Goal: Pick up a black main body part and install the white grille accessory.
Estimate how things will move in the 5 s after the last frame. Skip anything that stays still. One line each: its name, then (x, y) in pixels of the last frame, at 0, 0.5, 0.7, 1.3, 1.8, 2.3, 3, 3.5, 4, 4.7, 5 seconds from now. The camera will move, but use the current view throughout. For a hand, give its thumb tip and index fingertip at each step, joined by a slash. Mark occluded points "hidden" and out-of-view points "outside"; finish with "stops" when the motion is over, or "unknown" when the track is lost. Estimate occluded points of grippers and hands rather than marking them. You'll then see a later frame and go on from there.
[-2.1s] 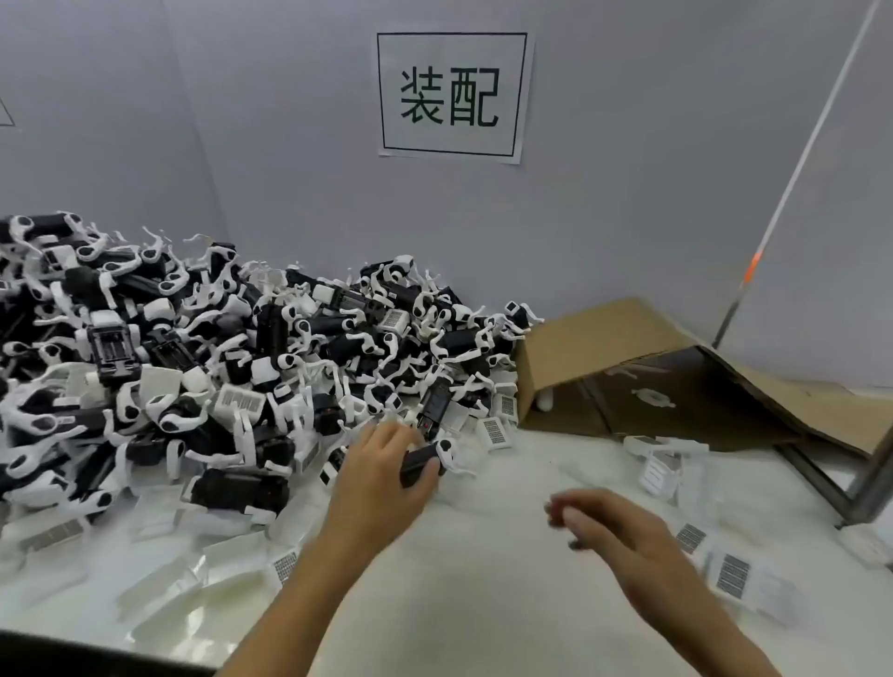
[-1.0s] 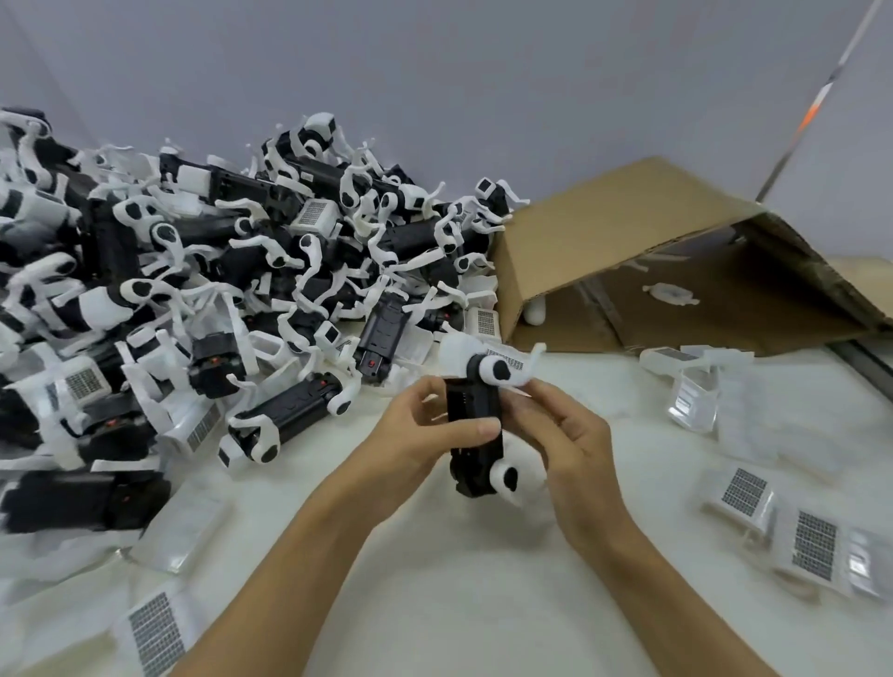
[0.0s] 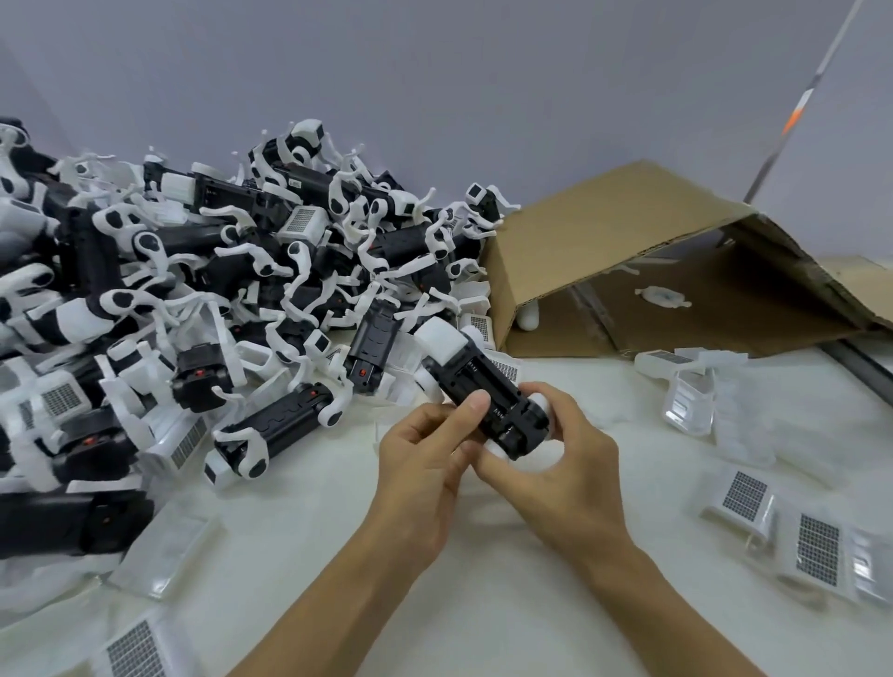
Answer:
black robot dog body with white legs: (483, 392) (471, 378) (487, 376) (516, 401) (470, 399) (454, 393) (448, 385) (447, 385) (446, 386) (409, 363) (399, 371)
left hand: (476, 399)/(482, 410) (483, 396)/(485, 372) (455, 404)/(462, 366) (463, 413)/(477, 381) (471, 410)/(437, 379) (431, 381)/(484, 377) (428, 378)/(485, 381) (425, 376)/(484, 380) (424, 376)/(481, 379) (407, 363)/(439, 359) (391, 365)/(417, 362)
right hand: (469, 454)/(505, 402) (451, 459)/(500, 366) (451, 466)/(527, 337) (483, 435)/(528, 357) (559, 386)/(534, 353) (458, 469)/(459, 418) (456, 465)/(458, 444) (455, 464)/(446, 442) (452, 465)/(447, 443) (507, 427)/(512, 382) (520, 429)/(515, 374)

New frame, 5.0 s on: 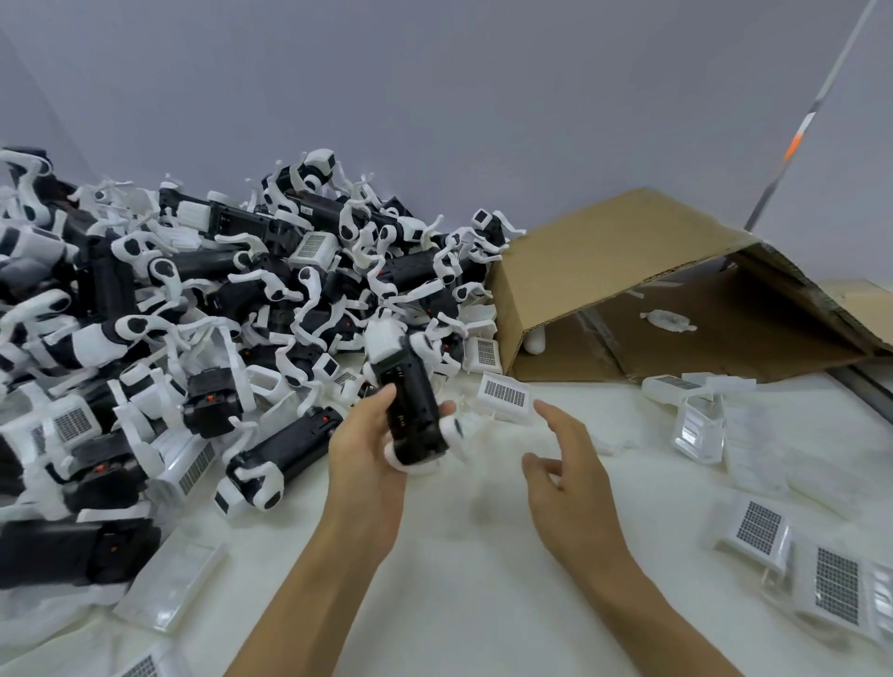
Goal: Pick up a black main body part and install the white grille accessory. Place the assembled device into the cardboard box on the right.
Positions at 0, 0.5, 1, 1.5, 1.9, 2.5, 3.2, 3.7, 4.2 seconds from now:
black robot dog body with white legs: (409, 398) (419, 395) (439, 395) (464, 405) (461, 406) (480, 416) (541, 350) (828, 209) outside
white grille cover: (504, 396) (505, 414) (483, 385) (480, 408) (472, 417) (481, 421) (541, 338) hidden hidden
black robot dog body with white legs: (382, 369) (382, 369) (382, 369) (382, 369) (382, 369) (382, 369) (382, 369) (402, 364) (422, 358)
left hand: (402, 392)/(426, 388) (427, 407)/(408, 389) (440, 414)/(428, 390) (445, 415)/(458, 393) (466, 412)/(444, 382) (478, 413)/(471, 386) (412, 405)/(382, 372) unknown
right hand: (529, 455)/(524, 400) (500, 434)/(515, 393) (487, 415)/(486, 381) (465, 437)/(483, 381) (463, 445)/(462, 397) (499, 402)/(463, 405) (548, 364)/(571, 386) (838, 173)/(798, 195) (440, 430)/(447, 407)

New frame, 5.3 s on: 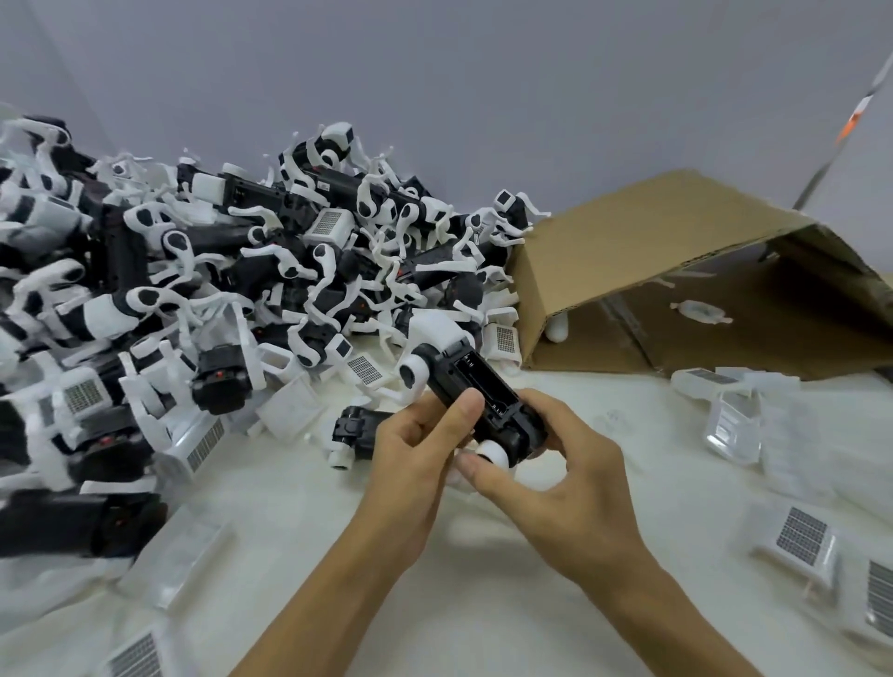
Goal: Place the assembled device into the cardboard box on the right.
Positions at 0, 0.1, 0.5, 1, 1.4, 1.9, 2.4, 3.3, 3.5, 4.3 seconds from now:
black robot dog body with white legs: (477, 394) (475, 395) (477, 397) (507, 426) (504, 427) (423, 382) (449, 398) (448, 398) (449, 397) (383, 363)
left hand: (476, 390)/(494, 386) (483, 394)/(496, 381) (503, 430)/(499, 367) (477, 440)/(488, 368) (509, 445)/(483, 362) (402, 359)/(458, 360) (420, 375)/(491, 385) (417, 378)/(492, 389) (422, 383)/(489, 387) (413, 351)/(386, 328)
right hand: (462, 464)/(487, 403) (453, 468)/(489, 397) (478, 477)/(539, 345) (461, 474)/(511, 377) (508, 436)/(516, 404) (488, 451)/(506, 381) (455, 477)/(457, 452) (451, 483)/(455, 470) (450, 485)/(454, 457) (525, 410)/(507, 430)

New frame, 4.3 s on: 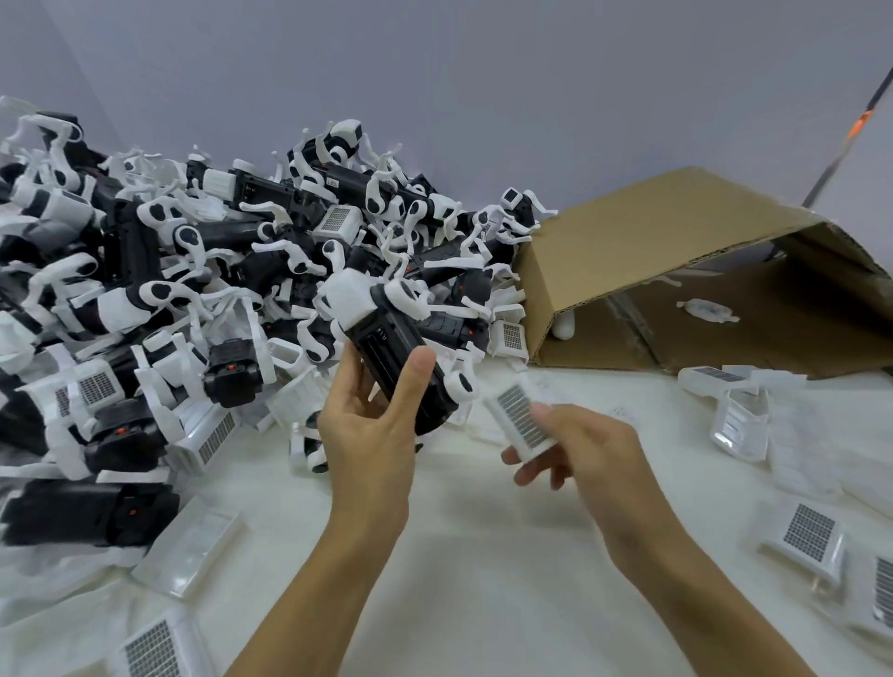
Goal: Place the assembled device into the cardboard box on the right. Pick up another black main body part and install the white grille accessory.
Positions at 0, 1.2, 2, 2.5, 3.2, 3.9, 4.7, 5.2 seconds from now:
black robot dog body with white legs: (395, 356) (518, 400) (507, 414) (495, 401) (518, 407) (507, 400) outside outside
white grille cover: (522, 417) (518, 420) (507, 436) (526, 406) (512, 414) (506, 410) outside hidden
black robot dog body with white legs: (315, 442) (315, 442) (315, 442) (315, 442) (315, 442) (315, 442) (420, 387) (467, 361)
left hand: (425, 345)/(397, 323) (503, 404)/(479, 339) (511, 412)/(479, 365) (470, 383)/(469, 344) (502, 406)/(472, 337) (506, 407)/(472, 335) unknown
right hand: (534, 405)/(515, 424) (541, 399)/(507, 386) (532, 415)/(539, 373) (517, 432)/(549, 357) (531, 401)/(499, 409) (510, 412)/(505, 383) outside/(882, 146) (485, 426)/(502, 380)

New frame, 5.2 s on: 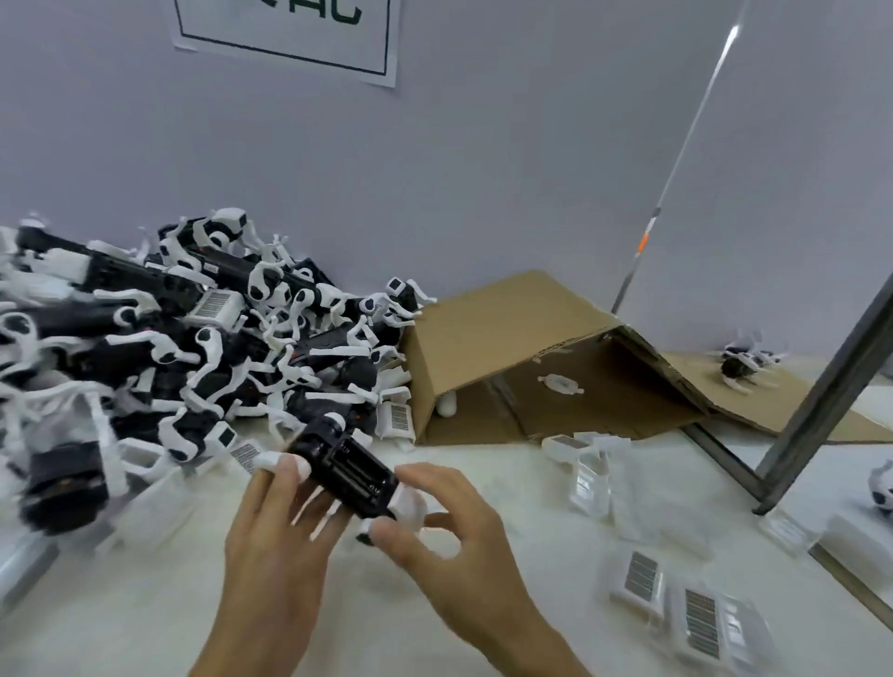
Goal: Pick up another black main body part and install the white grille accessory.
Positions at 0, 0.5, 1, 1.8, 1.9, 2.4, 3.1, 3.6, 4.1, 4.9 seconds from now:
black robot dog body with white legs: (349, 472) (365, 506) (374, 505) (410, 522) (410, 520) (397, 490) (366, 502) stops
left hand: (299, 464)/(317, 464) (374, 495)/(377, 474) (382, 500)/(386, 471) (358, 533)/(395, 466) (354, 536)/(389, 467) (375, 513)/(379, 529) (352, 480)/(383, 457) (349, 484)/(381, 459) (348, 482)/(385, 459) (343, 481)/(379, 457)
right hand: (369, 527)/(387, 473) (341, 587)/(397, 479) (355, 578)/(402, 484) (371, 564)/(418, 468) (373, 560)/(417, 467) (385, 543)/(452, 453) (383, 541)/(374, 488) (377, 555)/(371, 496) stops

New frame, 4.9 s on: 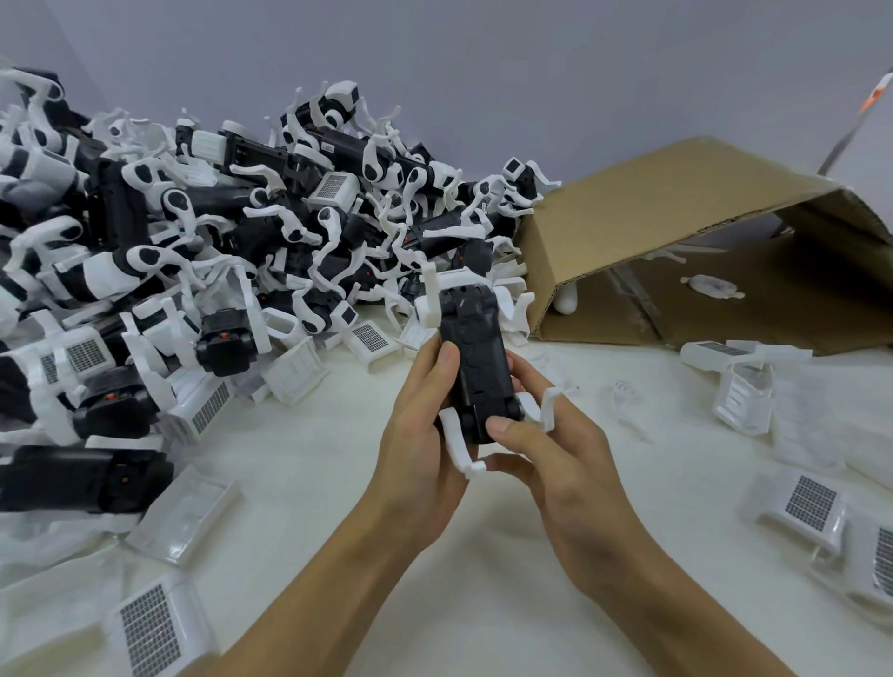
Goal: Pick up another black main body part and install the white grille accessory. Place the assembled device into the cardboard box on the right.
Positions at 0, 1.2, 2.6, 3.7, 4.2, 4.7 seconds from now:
black robot dog body with white legs: (477, 363) (443, 336) (521, 383) (558, 368) (764, 290) outside
white grille cover: hidden (542, 345) (523, 398) (559, 362) (767, 282) outside
black robot dog body with white legs: (225, 342) (225, 342) (225, 342) (233, 335) (364, 337) (540, 339)
left hand: (458, 347)/(495, 332) (465, 360)/(395, 291) (523, 387)/(508, 337) (317, 376)/(283, 322) unknown
right hand: (493, 422)/(487, 359) (537, 380)/(554, 335) (537, 378)/(513, 367) (548, 381)/(600, 380) unknown

